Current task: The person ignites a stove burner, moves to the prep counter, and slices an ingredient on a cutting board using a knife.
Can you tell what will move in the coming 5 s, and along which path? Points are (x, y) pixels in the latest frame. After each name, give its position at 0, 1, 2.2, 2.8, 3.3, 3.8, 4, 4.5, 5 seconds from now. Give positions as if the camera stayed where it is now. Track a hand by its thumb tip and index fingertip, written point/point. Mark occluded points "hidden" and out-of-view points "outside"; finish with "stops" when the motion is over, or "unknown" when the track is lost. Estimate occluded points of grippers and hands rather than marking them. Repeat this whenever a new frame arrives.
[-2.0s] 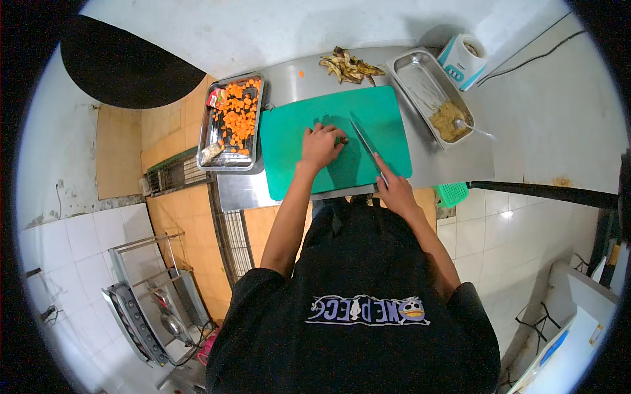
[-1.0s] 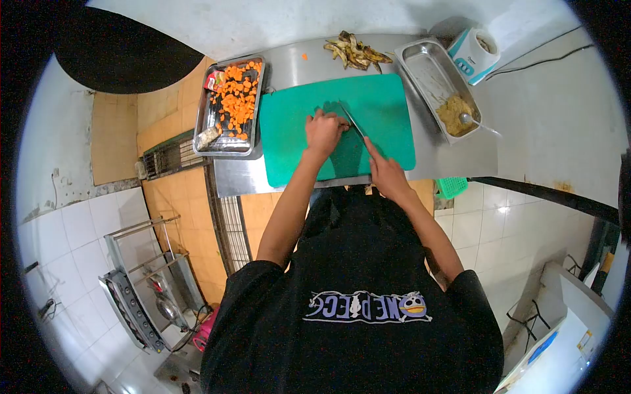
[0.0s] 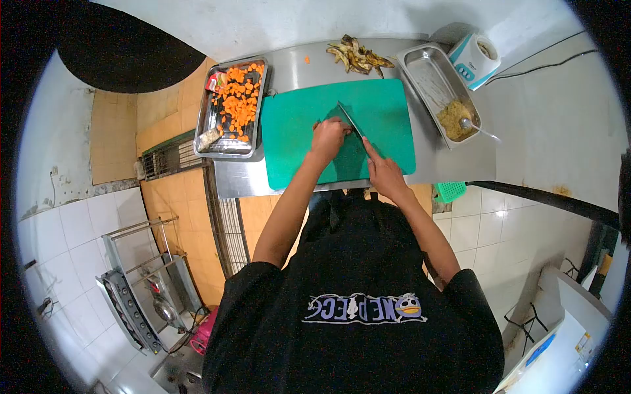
kitchen knife: (357, 129) (352, 123) (358, 128) (356, 129) (357, 128) (356, 128) (355, 128) (366, 142) (357, 129)
right hand: (370, 161)/(366, 137) (364, 158)/(361, 133) (367, 151)/(374, 148) (365, 153)/(372, 152) (365, 149)/(372, 148) (364, 150)/(369, 147) (363, 152)/(369, 148) (376, 163)/(382, 160) (365, 152)/(370, 148)

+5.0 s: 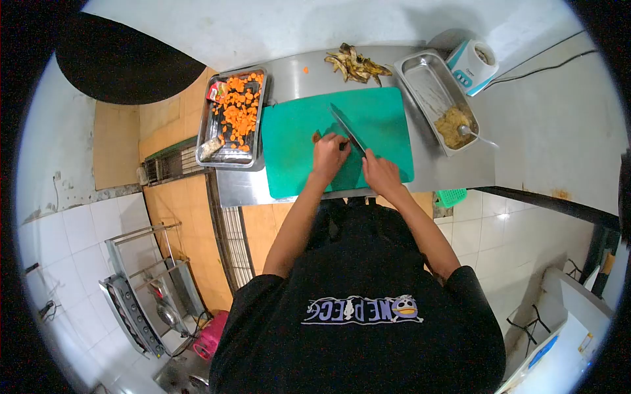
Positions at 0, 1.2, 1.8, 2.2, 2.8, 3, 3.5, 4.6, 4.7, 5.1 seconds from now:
kitchen knife: (355, 139) (369, 153) (356, 140) (355, 139) (365, 154) (368, 152) (357, 143) stops
right hand: (363, 161)/(368, 157) (379, 178)/(385, 173) (363, 164)/(368, 157) (362, 161)/(368, 157) (375, 177)/(381, 172) (379, 174)/(384, 170) (365, 166)/(370, 162) stops

